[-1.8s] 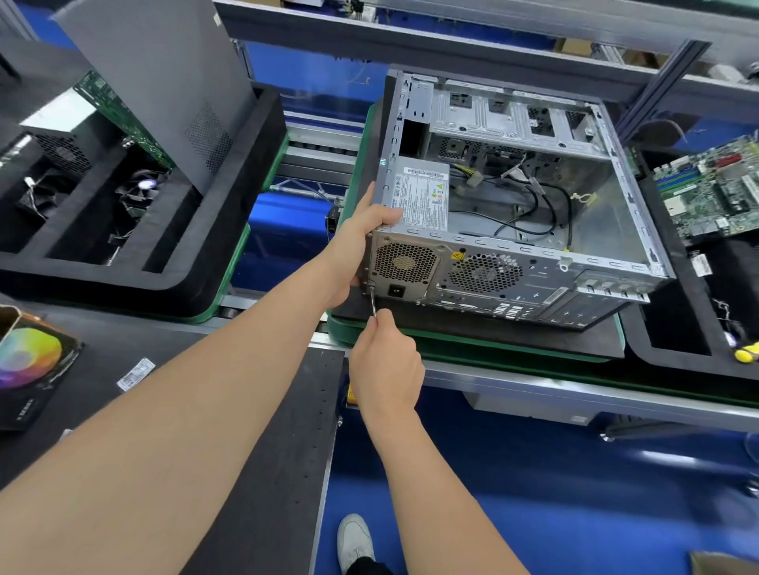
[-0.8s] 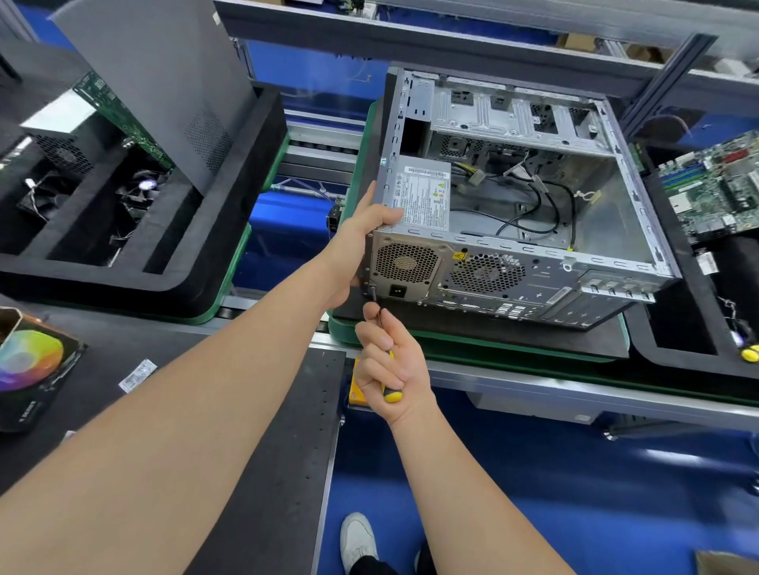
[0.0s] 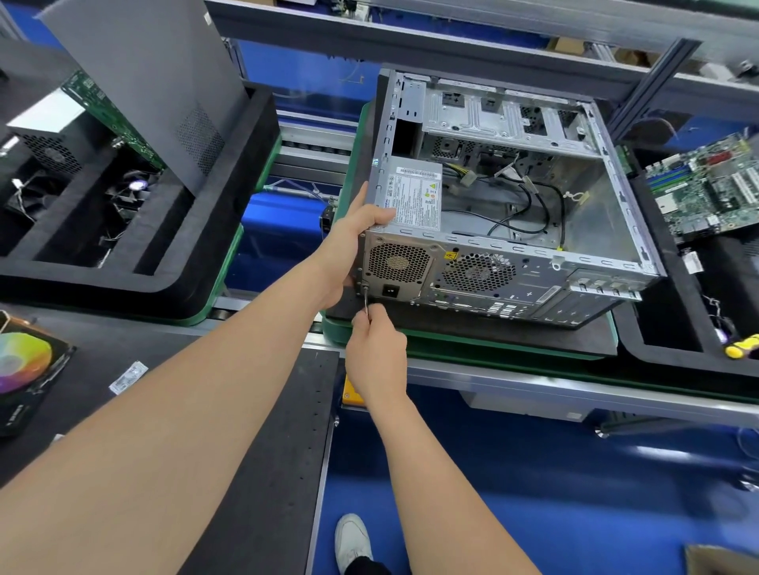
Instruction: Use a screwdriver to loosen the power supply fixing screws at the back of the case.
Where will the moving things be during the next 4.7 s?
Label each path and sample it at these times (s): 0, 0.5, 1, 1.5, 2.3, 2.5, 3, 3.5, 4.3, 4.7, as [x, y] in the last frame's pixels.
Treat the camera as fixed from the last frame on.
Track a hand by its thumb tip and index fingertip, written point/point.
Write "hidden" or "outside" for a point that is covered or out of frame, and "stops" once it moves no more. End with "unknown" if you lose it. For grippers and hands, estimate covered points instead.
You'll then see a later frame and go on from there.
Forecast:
yellow and black screwdriver: [366, 306] [368, 351] [368, 354] [369, 310] [374, 346] [373, 356] [367, 354] [373, 368] [377, 352] [368, 313]
left hand: [392, 216]/[379, 198] [394, 216]/[378, 199] [386, 219]/[372, 202] [393, 217]/[377, 204] [387, 219]/[377, 199] [391, 216]/[375, 199] [358, 302]/[355, 306] [370, 292]/[371, 291] [365, 301]/[372, 299] [367, 297]/[370, 299]
right hand: [368, 313]/[362, 325] [360, 318]/[349, 326] [361, 315]/[347, 318] [371, 316]/[369, 335] [364, 322]/[356, 325] [362, 322]/[352, 322] [368, 318]/[358, 327] stops

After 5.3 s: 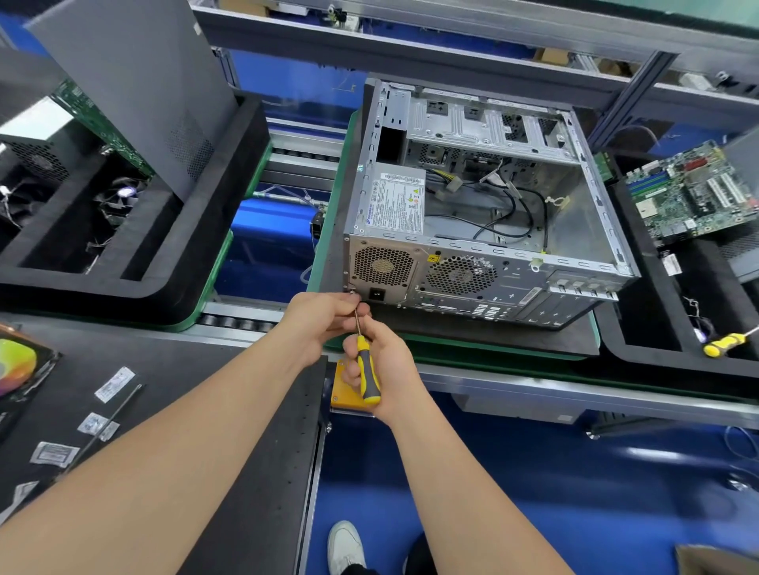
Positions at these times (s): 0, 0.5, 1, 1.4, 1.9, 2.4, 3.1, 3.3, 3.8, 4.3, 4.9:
yellow and black screwdriver: [364, 353] [356, 355] [353, 363] [368, 369] [589, 341] [739, 303] [716, 286] [729, 256] [592, 231] [435, 324] [407, 376]
left hand: [355, 302]/[358, 303] [350, 302]/[357, 303] [357, 297]/[360, 301] [362, 298]/[365, 296] [514, 342]/[523, 359] [680, 315]/[678, 319] [665, 285]/[658, 290] [708, 237]/[726, 231] [580, 200]/[605, 195] [371, 274]/[406, 233] [349, 278]/[402, 217]
right hand: [359, 321]/[345, 332] [353, 328]/[337, 333] [350, 325]/[346, 331] [363, 334]/[361, 340] [578, 344]/[568, 350] [729, 310]/[717, 314] [717, 277]/[706, 277] [732, 250]/[718, 240] [613, 202]/[584, 203] [443, 291]/[421, 295] [410, 348]/[394, 350]

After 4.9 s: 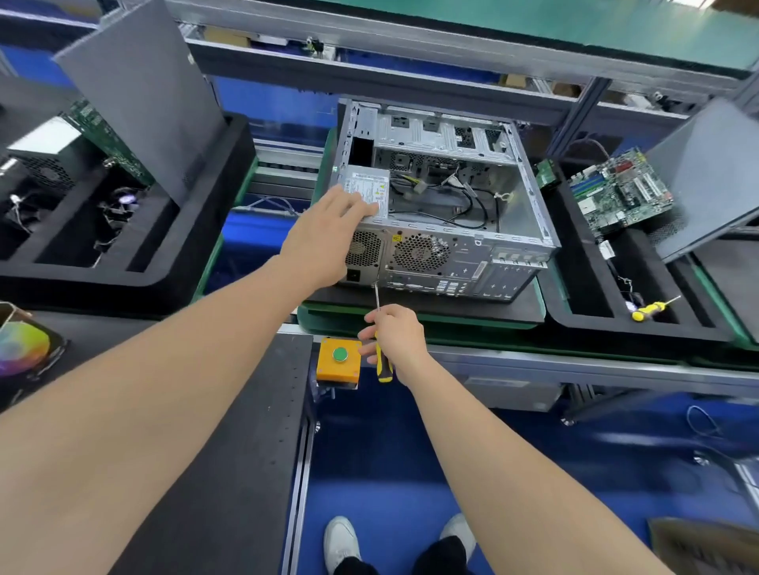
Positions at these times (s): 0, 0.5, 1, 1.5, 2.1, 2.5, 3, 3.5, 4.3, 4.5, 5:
yellow and black screwdriver: [381, 341] [378, 340] [381, 339] [376, 296] [371, 335] [377, 336] [382, 356] [376, 356] [380, 351] [377, 321] [386, 350]
left hand: [329, 256]/[370, 205] [338, 290]/[316, 248] [368, 297]/[369, 303] [376, 296]/[375, 295] [433, 241]/[413, 220] [419, 233]/[411, 214] [373, 249]/[372, 237] [380, 321]/[385, 325] [405, 220]/[393, 185] [391, 221]/[392, 192] [396, 221]/[377, 192]
right hand: [383, 318]/[370, 320] [381, 321]/[368, 320] [383, 315]/[370, 316] [384, 311]/[371, 323] [370, 325]/[361, 325] [372, 327]/[366, 330] [375, 343]/[367, 348] [382, 339]/[370, 354] [376, 333]/[368, 344] [379, 341]/[371, 350] [376, 332]/[367, 339]

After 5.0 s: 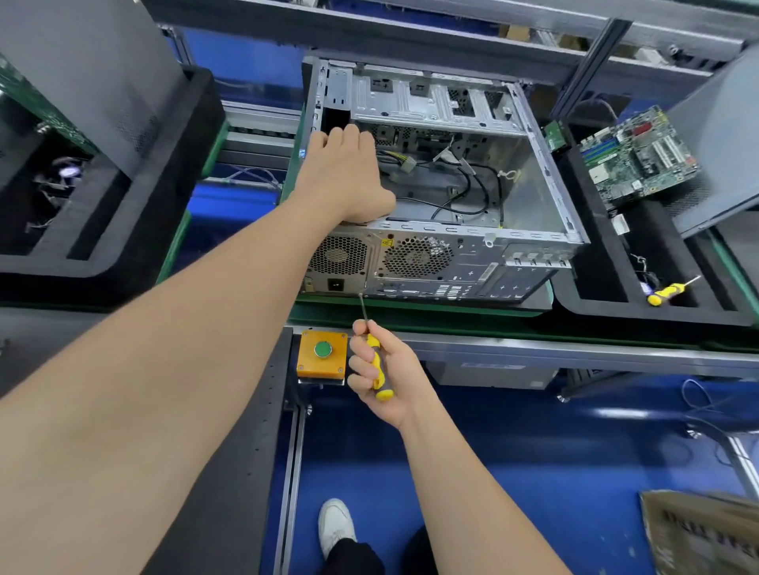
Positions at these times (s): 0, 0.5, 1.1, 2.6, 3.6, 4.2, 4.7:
yellow and black screwdriver: [374, 349] [368, 345] [361, 309] [365, 349] [364, 310] [377, 352] [372, 344]
right hand: [361, 327]/[351, 336] [363, 319]/[353, 334] [363, 319]/[361, 339] [361, 347]/[354, 348] [371, 321]/[367, 341] [368, 336]/[358, 341] [363, 327]/[347, 328]

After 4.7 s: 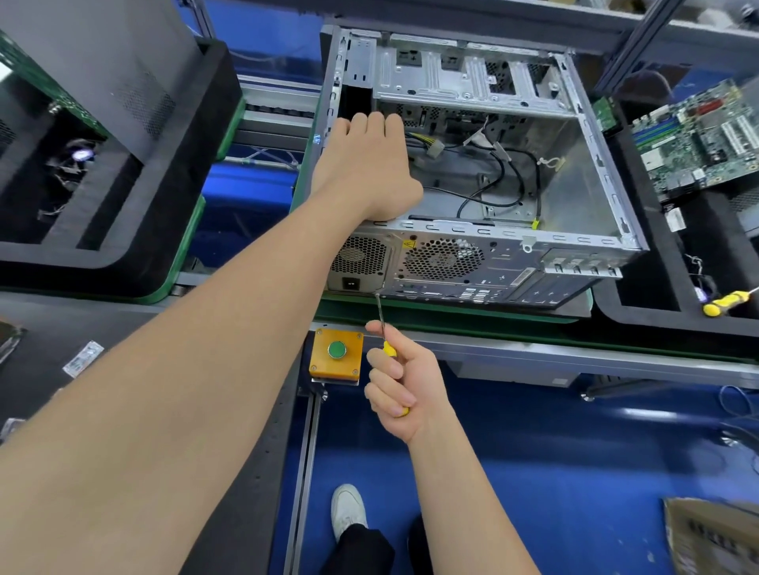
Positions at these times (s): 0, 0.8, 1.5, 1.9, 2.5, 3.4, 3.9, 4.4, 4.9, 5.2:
yellow and black screwdriver: [389, 351] [379, 360] [378, 359] [377, 315] [389, 357] [379, 314] [390, 352] [380, 316] [385, 360] [385, 358]
left hand: [405, 176]/[389, 139] [408, 173]/[389, 132] [407, 174]/[389, 137] [405, 172]/[389, 133] [407, 172]/[389, 137] [406, 172]/[392, 138] [456, 219]/[428, 229] [456, 227]/[415, 237] [458, 228]/[411, 237] [457, 227]/[407, 240]
right hand: [380, 331]/[362, 333] [375, 339]/[357, 345] [382, 330]/[361, 342] [379, 332]/[371, 349] [377, 330]/[367, 333] [384, 333]/[365, 350] [381, 332]/[370, 340] [383, 332]/[379, 349] [385, 343]/[359, 348] [377, 332]/[359, 339]

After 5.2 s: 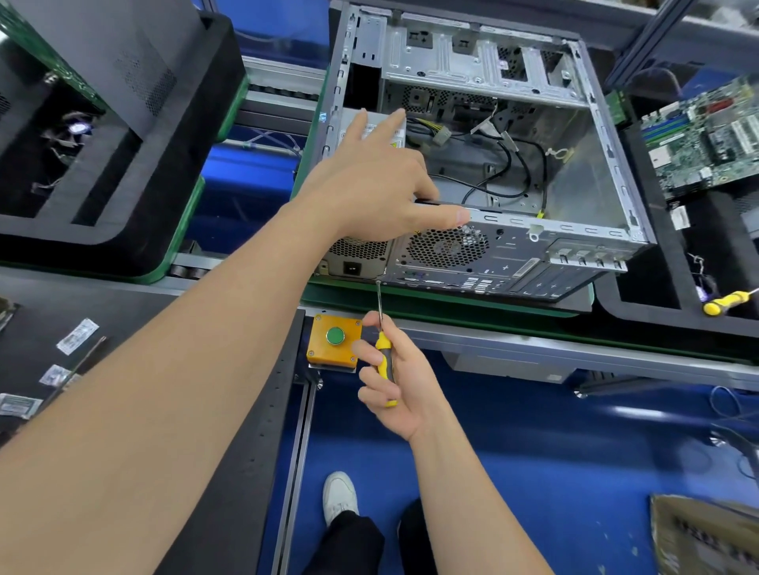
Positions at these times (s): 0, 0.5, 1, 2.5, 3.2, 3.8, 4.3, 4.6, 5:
yellow and black screwdriver: [384, 345] [379, 347] [381, 343] [382, 347] [389, 343] [381, 302] [386, 346] [382, 344] [380, 302]
right hand: [377, 319]/[358, 326] [383, 321]/[360, 327] [389, 328]/[363, 334] [379, 319]/[353, 317] [379, 312]/[365, 321] [386, 315]/[372, 329] [379, 313]/[363, 326] [378, 314]/[361, 321] [383, 314]/[379, 319]

